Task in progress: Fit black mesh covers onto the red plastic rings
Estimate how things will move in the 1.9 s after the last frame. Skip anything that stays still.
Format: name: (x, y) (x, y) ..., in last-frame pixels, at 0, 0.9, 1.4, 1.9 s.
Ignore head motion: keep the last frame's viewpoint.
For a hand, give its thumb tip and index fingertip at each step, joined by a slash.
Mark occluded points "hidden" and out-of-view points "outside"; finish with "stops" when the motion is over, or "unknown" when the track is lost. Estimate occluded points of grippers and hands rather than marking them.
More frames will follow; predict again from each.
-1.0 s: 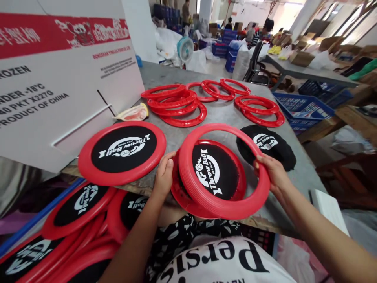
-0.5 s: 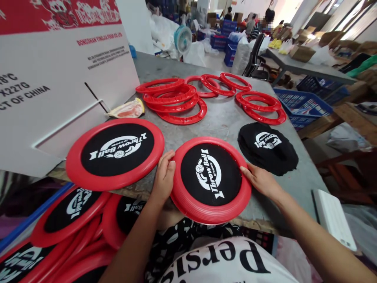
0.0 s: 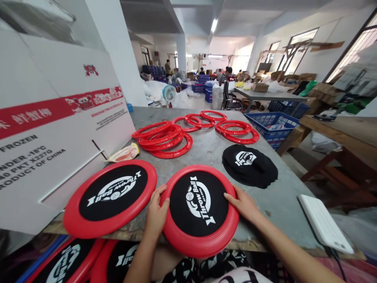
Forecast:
red ring disc with black mesh cover: (199, 208) (178, 270) outside (175, 280)
right hand: (226, 192)/(228, 184) (212, 230)/(209, 203) (194, 221)/(200, 252) (225, 253)/(230, 248)

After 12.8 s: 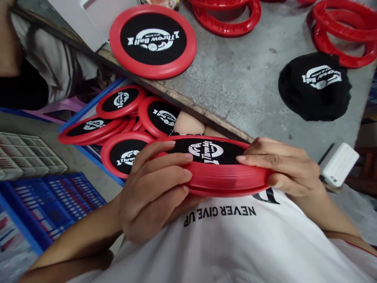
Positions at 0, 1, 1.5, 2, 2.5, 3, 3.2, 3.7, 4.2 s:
red ring disc with black mesh cover: (206, 164) (206, 173) (208, 171) (211, 165) (220, 154) (223, 146) (222, 147) (221, 147) (224, 148)
right hand: (269, 183)/(236, 158) (270, 196)/(238, 170) (271, 191)/(240, 167) (271, 189)/(240, 162) (242, 182)/(246, 142) (245, 178)/(242, 142) (244, 179)/(240, 145) stops

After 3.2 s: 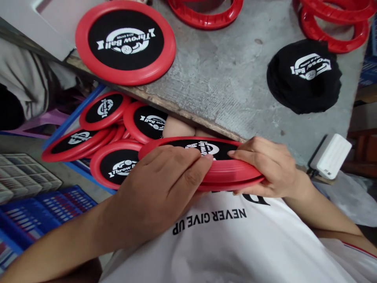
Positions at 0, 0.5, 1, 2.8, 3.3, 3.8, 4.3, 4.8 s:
left hand: (201, 185)/(214, 165) (206, 188)/(207, 161) (208, 186)/(207, 162) (205, 180)/(201, 186) unknown
right hand: (233, 195)/(227, 156) (234, 197)/(226, 160) (234, 197)/(228, 158) (231, 190)/(231, 165) (230, 212)/(240, 170) (226, 200)/(239, 170) (232, 199)/(234, 166) (230, 191)/(236, 166)

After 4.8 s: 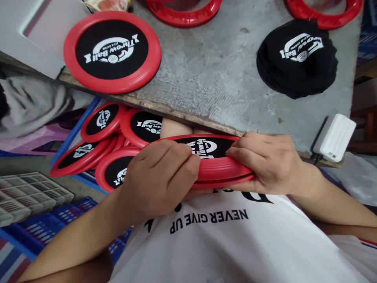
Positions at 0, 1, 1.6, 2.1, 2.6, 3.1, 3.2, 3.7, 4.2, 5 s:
red ring disc with black mesh cover: (205, 160) (206, 161) (205, 164) (219, 145) (219, 136) (218, 140) (226, 141) (231, 139) (232, 132) (206, 128)
left hand: (204, 178)/(198, 159) (209, 179)/(200, 174) (178, 191)/(175, 161) (218, 166)/(204, 147) (189, 156)/(180, 141) (199, 155)/(176, 154) (216, 158)/(191, 151) (204, 155)/(192, 142) (239, 129)/(200, 123) (201, 121)/(179, 109)
right hand: (224, 185)/(229, 159) (229, 185)/(231, 162) (245, 175)/(242, 152) (238, 166)/(247, 138) (276, 141)/(270, 133) (264, 142)/(252, 122) (250, 154)/(250, 120) (276, 149)/(272, 131) (261, 134)/(264, 104) (262, 118)/(252, 108)

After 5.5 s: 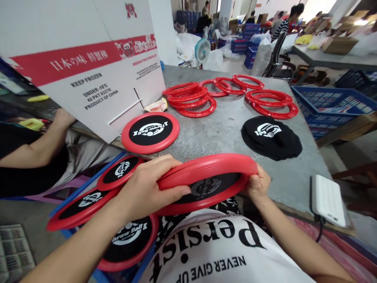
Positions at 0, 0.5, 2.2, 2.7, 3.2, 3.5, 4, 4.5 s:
red ring disc with black mesh cover: (205, 184) (203, 183) (225, 184) (196, 194) (192, 173) (160, 181) (154, 184) (150, 185)
left hand: (191, 186)/(186, 170) (192, 185)/(188, 168) (193, 223)/(186, 217) (180, 221)/(165, 219) (164, 204)/(166, 197) (119, 208)/(123, 204) unknown
right hand: (253, 177)/(241, 170) (253, 170)/(242, 172) (271, 150)/(262, 157) (218, 194)/(209, 167) (218, 152)/(222, 157) (190, 165)/(191, 160) (214, 168)/(214, 166) (217, 171)/(218, 173)

